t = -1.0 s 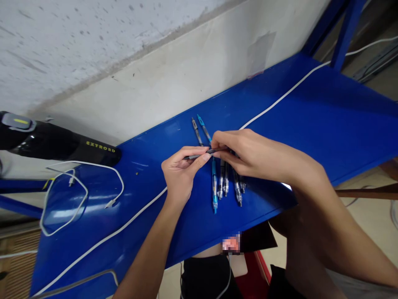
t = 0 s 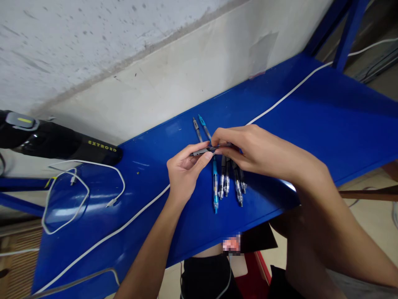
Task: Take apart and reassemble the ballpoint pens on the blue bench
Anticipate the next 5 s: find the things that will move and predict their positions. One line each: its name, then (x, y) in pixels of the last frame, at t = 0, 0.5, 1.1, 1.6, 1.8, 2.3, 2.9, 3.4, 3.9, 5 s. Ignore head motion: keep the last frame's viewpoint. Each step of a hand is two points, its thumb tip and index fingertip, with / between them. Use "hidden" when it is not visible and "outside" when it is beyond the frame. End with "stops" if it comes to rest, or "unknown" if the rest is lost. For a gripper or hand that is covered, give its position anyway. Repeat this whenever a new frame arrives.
black ballpoint pen: (213, 149) (216, 150) (221, 155) (222, 152) (223, 152) (219, 139) (279, 116) (280, 111) (278, 111) (258, 164)
left hand: (213, 154)/(208, 143) (215, 156)/(214, 148) (218, 158)/(220, 152) (213, 156)/(217, 148) (215, 159)/(221, 150) (214, 159)/(215, 155) (216, 157)/(215, 154) (216, 158)/(216, 155) (212, 155)/(213, 154) (192, 150)/(194, 139)
right hand: (219, 151)/(216, 154) (220, 151)/(219, 158) (218, 151)/(228, 161) (223, 152)/(220, 160) (222, 153)/(224, 161) (208, 146)/(212, 147) (305, 70)/(307, 108) (305, 70)/(302, 106) (324, 56)/(301, 104) (279, 208)/(283, 195)

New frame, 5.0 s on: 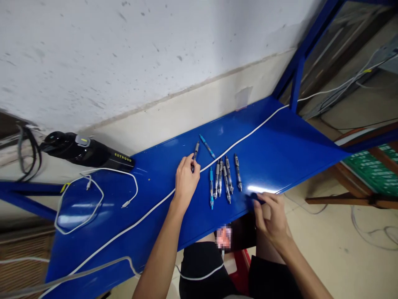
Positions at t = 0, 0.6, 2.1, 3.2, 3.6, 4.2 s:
grey ballpoint pen: (196, 152) (194, 165) (234, 166) (204, 175) (204, 207) (208, 204)
left hand: (195, 162)/(196, 154) (208, 165)/(206, 162) (215, 172)/(220, 166) (220, 184)/(219, 181) (216, 209)/(217, 200) (205, 202)/(207, 196)
right hand: (254, 203)/(255, 193) (233, 243)/(232, 237) (225, 236)/(230, 227) (251, 218)/(248, 216) (215, 211)/(206, 200) (217, 211)/(209, 209)

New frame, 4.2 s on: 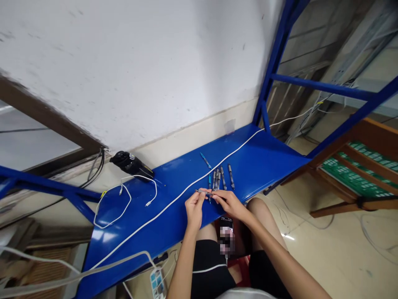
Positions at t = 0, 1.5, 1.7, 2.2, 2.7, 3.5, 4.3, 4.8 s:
grey ballpoint pen: (207, 193) (207, 192) (207, 192) (200, 189) (199, 190) (208, 194) (200, 193) (203, 194)
left hand: (205, 192)/(207, 191) (208, 192)/(207, 190) (207, 192)/(205, 194) (196, 189)/(196, 191) (195, 189)/(195, 190) (212, 195)/(213, 193) (203, 196)/(204, 192) (204, 196)/(207, 198)

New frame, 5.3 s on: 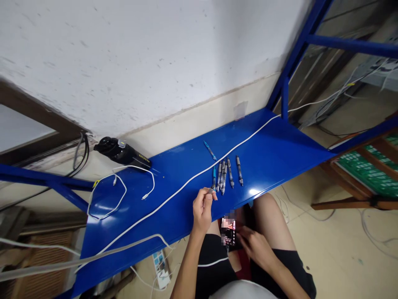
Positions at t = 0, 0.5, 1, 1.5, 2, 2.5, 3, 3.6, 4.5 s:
grey ballpoint pen: (210, 191) (206, 188) (206, 189) (208, 190) (209, 191) (210, 192) (211, 194) (269, 188) (287, 196)
light blue ballpoint pen: (214, 179) (214, 179) (214, 179) (214, 179) (214, 179) (214, 179) (214, 179) (214, 179) (223, 179)
left hand: (210, 195)/(215, 198) (206, 192)/(212, 195) (205, 190)/(209, 188) (208, 191)/(213, 188) (209, 191)/(214, 189) (210, 192)/(217, 190) (211, 194)/(219, 192) (212, 191)/(215, 188) (234, 202)/(238, 194)

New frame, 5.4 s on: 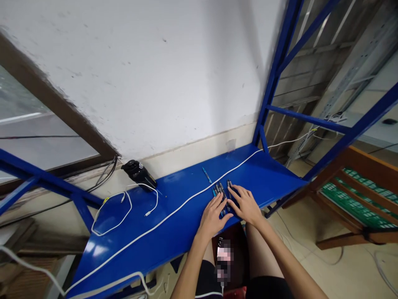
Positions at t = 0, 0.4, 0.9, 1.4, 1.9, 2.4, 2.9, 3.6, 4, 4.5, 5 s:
light blue ballpoint pen: (207, 175) (207, 175) (207, 175) (207, 175) (204, 172) (204, 175) (220, 177) (227, 179) stops
left hand: (231, 215)/(229, 198) (226, 215)/(229, 202) (229, 217)/(228, 198) (230, 215)/(229, 198) (213, 177)/(211, 169) (203, 176)/(205, 171) (225, 179)/(222, 176) (223, 175)/(226, 170) (224, 176)/(225, 175) (226, 177)/(223, 171) (227, 177)/(224, 178)
right hand: (229, 201)/(227, 188) (229, 202)/(225, 190) (228, 204)/(225, 190) (229, 204)/(225, 193) (229, 202)/(227, 187) (230, 199)/(229, 186) (233, 195)/(233, 183) (232, 184)/(228, 183) stops

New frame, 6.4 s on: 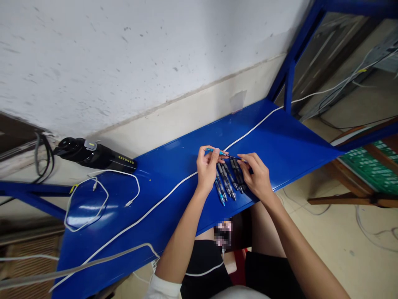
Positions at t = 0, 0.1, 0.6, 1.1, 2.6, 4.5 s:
light blue ballpoint pen: (221, 154) (220, 153) (227, 155) (232, 158) (234, 159) (278, 184)
left hand: (219, 148)/(215, 151) (217, 147)/(214, 150) (231, 154)/(227, 154) (237, 160)/(238, 158) (237, 160)/(239, 154) unknown
right hand: (240, 163)/(235, 156) (240, 163)/(235, 156) (238, 164)/(235, 159) (239, 166)/(236, 163) (238, 167)/(234, 165) (316, 175)/(289, 191)

